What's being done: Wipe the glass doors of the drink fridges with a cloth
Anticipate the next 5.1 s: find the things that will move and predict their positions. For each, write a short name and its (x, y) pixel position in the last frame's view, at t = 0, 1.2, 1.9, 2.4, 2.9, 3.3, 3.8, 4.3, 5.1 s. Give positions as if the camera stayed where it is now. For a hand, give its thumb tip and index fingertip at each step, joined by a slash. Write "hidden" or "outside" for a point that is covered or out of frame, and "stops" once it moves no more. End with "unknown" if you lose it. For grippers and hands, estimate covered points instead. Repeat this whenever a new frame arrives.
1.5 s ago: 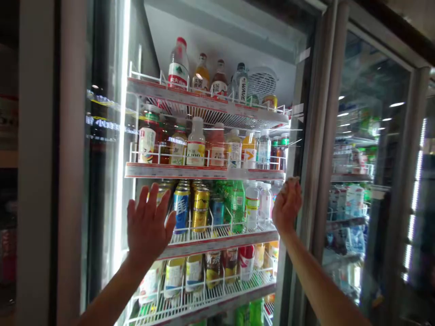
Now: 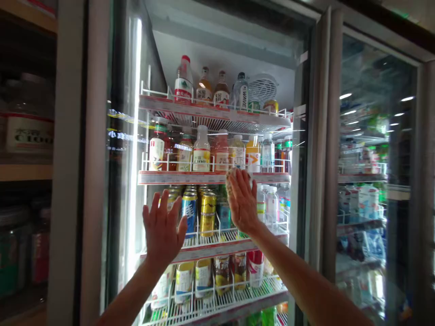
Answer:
small crumpled beige cloth: (233, 177) (209, 167) (220, 172) (183, 170) (200, 172) (207, 168) (200, 157) (155, 194) (206, 182)
left hand: (186, 217)/(185, 199) (221, 179)/(218, 162) (229, 185)/(231, 169) (199, 179)/(195, 162) (215, 180)/(213, 163) (217, 178)/(218, 162) (210, 169)/(210, 153) (175, 200)/(169, 184) (209, 196)/(215, 181)
right hand: (234, 195)/(233, 174) (273, 178)/(279, 159) (273, 178)/(277, 160) (271, 178)/(276, 159) (271, 178)/(276, 160) (272, 178)/(276, 160) (272, 178)/(273, 163) (272, 178)/(274, 162) (259, 181)/(260, 164)

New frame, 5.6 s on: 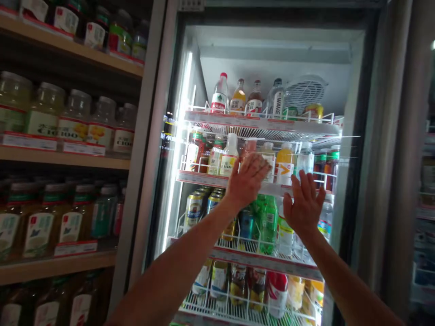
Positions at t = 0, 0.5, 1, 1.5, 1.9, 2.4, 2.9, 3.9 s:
small crumpled beige cloth: (256, 164) (234, 137) (279, 144) (250, 131) (220, 141) (226, 171) (195, 178) (201, 180)
left hand: (259, 178)/(269, 163) (241, 147)/(247, 132) (280, 154)/(290, 143) (251, 140)/(258, 127) (219, 148)/(223, 135) (226, 184)/(236, 170) (203, 191)/(206, 175) (211, 193)/(214, 177)
right hand: (284, 193)/(292, 174) (284, 194)/(292, 175) (300, 160)/(308, 141) (297, 162)/(307, 141) stops

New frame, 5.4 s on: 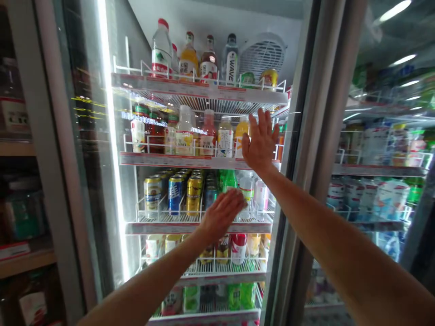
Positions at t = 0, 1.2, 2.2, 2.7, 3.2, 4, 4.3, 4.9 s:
small crumpled beige cloth: (236, 200) (155, 180) (160, 198) (128, 189) (103, 185) (94, 179) (141, 197) (105, 167)
left hand: (235, 213)/(246, 204) (170, 196)/(170, 180) (156, 206)/(164, 194) (134, 202)/(133, 187) (124, 200)/(121, 184) (119, 197)/(116, 181) (138, 206)/(143, 196) (126, 181)/(123, 164)
right hand: (245, 135)/(249, 115) (245, 137)/(247, 116) (192, 186)/(184, 168) (194, 185)/(182, 168) (195, 185)/(184, 168) (197, 195)/(190, 179) stops

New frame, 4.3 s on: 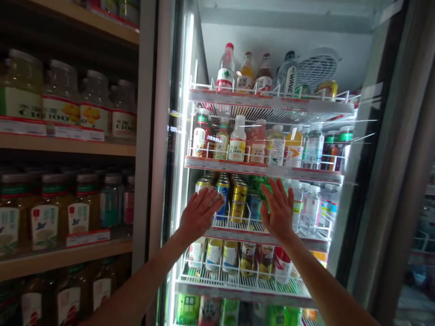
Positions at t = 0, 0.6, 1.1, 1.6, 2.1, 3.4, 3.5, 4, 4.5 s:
small crumpled beige cloth: (213, 197) (190, 166) (202, 176) (220, 173) (213, 167) (322, 199) (278, 203) (279, 221) (280, 230)
left hand: (207, 205)/(219, 195) (201, 181)/(205, 165) (207, 186)/(213, 170) (220, 186)/(219, 165) (199, 192)/(194, 175) (205, 193)/(200, 176) (205, 195)/(201, 179) (214, 220)/(212, 204) (215, 221)/(212, 205)
right hand: (263, 201)/(262, 185) (264, 203)/(262, 186) (264, 204)/(261, 187) (260, 205)/(259, 188) (202, 191)/(202, 174) (306, 215)/(315, 199) (275, 221)/(271, 205) (277, 241)/(273, 225) (277, 249)/(273, 232)

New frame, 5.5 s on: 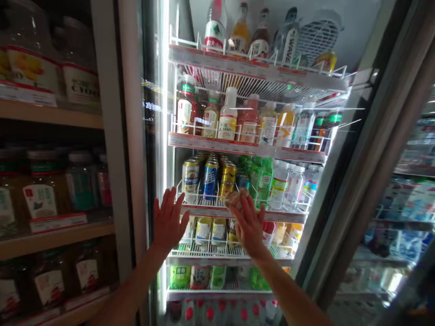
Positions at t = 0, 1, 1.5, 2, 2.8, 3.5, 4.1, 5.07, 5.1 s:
small crumpled beige cloth: (235, 200) (164, 187) (158, 189) (189, 119) (246, 29) (314, 78) (363, 82) (284, 104) (286, 104)
left hand: (188, 209)/(186, 193) (141, 222)/(135, 203) (145, 211)/(138, 193) (165, 164)/(158, 142) (185, 105)/(174, 82) (199, 75)/(183, 44) (202, 78)/(190, 50) (204, 86)/(190, 59) (204, 87)/(190, 60)
right hand: (234, 217)/(226, 205) (176, 205)/(159, 193) (171, 195)/(152, 189) (198, 146)/(181, 128) (244, 67)/(234, 40) (316, 98)/(317, 78) (334, 103)/(350, 83) (287, 124)/(290, 99) (285, 126)/(286, 101)

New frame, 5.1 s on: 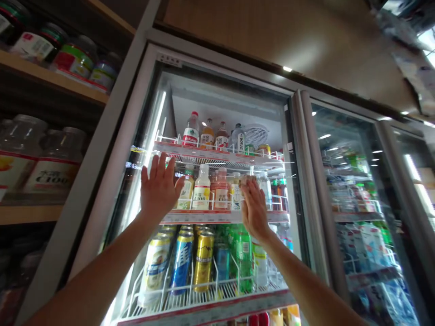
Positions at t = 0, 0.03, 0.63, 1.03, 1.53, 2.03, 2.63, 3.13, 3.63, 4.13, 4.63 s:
small crumpled beige cloth: (247, 183) (248, 183) (275, 184) (273, 187) (283, 187) (233, 185) (241, 172) (261, 171) (222, 180) (254, 187) (285, 190)
left hand: (184, 176)/(175, 158) (184, 177)/(175, 158) (188, 193)/(177, 172) (188, 194)/(177, 173) unknown
right hand: (252, 197)/(250, 180) (251, 199)/(247, 182) (267, 197)/(269, 180) (266, 201)/(267, 184) (273, 199)/(274, 184) (235, 202)/(231, 185) (237, 188)/(232, 174) (254, 186)/(252, 170) (226, 200)/(219, 183) (253, 202)/(252, 185) (275, 201)/(278, 187)

